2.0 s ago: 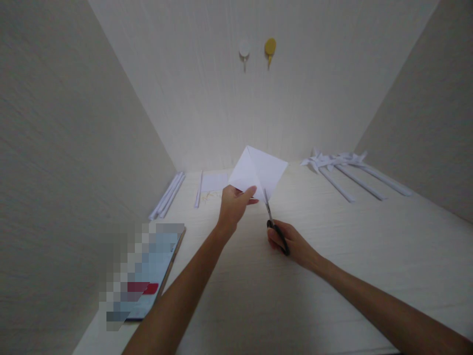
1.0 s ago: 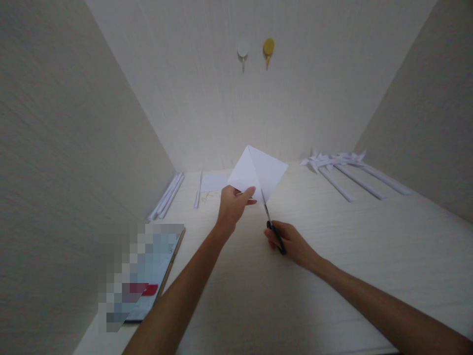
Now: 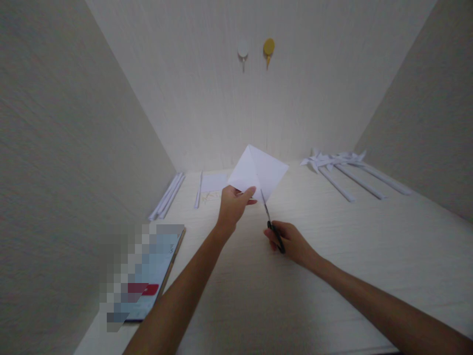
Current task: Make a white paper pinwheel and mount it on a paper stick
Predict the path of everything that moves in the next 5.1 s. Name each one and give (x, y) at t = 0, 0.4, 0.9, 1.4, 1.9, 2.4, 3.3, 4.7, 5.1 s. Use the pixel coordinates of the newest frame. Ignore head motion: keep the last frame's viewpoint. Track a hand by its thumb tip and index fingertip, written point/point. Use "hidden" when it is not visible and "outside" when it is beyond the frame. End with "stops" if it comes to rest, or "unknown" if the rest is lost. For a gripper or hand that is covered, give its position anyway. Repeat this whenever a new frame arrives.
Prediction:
creased white paper square: (257, 173) (257, 173) (257, 172) (257, 172) (258, 173) (258, 173) (265, 177) stops

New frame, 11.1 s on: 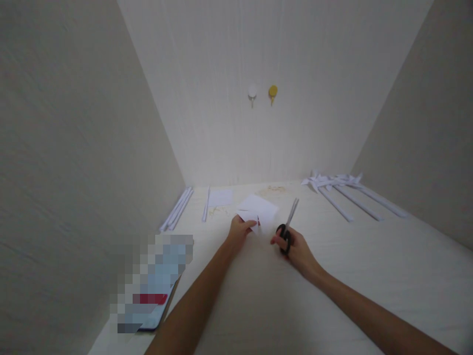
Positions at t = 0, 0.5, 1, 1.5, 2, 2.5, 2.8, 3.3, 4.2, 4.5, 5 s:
creased white paper square: (257, 212) (260, 227) (250, 220) (249, 221) (251, 220) (254, 220) (255, 221) (257, 223) (255, 223) (236, 214) (232, 215)
black-handled scissors: (287, 227) (295, 224) (285, 223) (284, 226) (284, 226) (285, 226) (285, 226) (285, 226) (283, 223) (278, 232) (273, 249)
left hand: (258, 223)/(256, 213) (265, 238)/(264, 230) (263, 228)/(259, 227) (261, 227)/(259, 230) (262, 228)/(260, 228) (264, 230)/(262, 231) (264, 231)/(263, 228) (266, 234)/(264, 232) (262, 230)/(262, 239) (246, 219)/(249, 224) (244, 217)/(245, 219)
right hand: (271, 235)/(276, 239) (274, 233)/(283, 233) (267, 236)/(274, 235) (264, 245)/(272, 240) (264, 245)/(273, 240) (265, 243)/(275, 237) (264, 242)/(276, 238) (265, 240)/(278, 239) (269, 231)/(276, 236) (272, 239)/(272, 246) (266, 257)/(284, 268)

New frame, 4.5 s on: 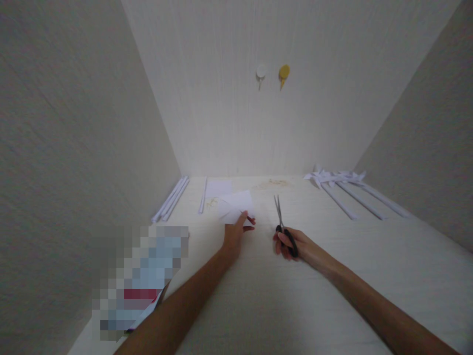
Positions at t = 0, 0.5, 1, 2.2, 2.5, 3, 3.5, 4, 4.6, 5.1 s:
creased white paper square: (236, 206) (233, 207) (234, 208) (235, 208) (243, 208) (274, 224) (279, 240) (278, 238) (262, 215) (262, 215)
black-handled scissors: (282, 227) (276, 245) (276, 245) (275, 244) (286, 223) (303, 214) (298, 214) (298, 212) (289, 224) (288, 228)
left hand: (248, 212)/(251, 218) (246, 210)/(246, 212) (247, 210)/(250, 216) (246, 210)/(249, 216) (254, 214)/(256, 221) (265, 221)/(272, 226) (264, 236)/(270, 236) (278, 247)/(279, 231) (268, 223)/(264, 221) (271, 228)/(270, 227)
right hand: (276, 234)/(274, 242) (269, 253)/(287, 265) (269, 251)/(288, 264) (270, 253)/(287, 266) (273, 235)/(283, 243) (288, 228)/(293, 229) (288, 232)/(297, 234) (287, 223)/(289, 226) (271, 244)/(280, 240) (271, 248)/(280, 244)

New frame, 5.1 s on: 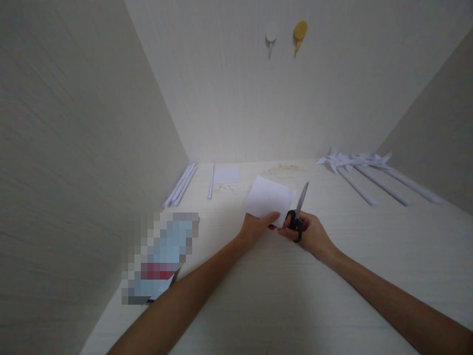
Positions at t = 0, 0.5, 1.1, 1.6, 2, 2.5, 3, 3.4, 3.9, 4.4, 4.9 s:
right hand: (278, 232)/(288, 228) (280, 228)/(289, 225) (278, 230)/(289, 227) (279, 226)/(291, 226) (280, 225)/(291, 226) (280, 223)/(292, 226) (278, 229)/(290, 225) (280, 223)/(291, 224) stops

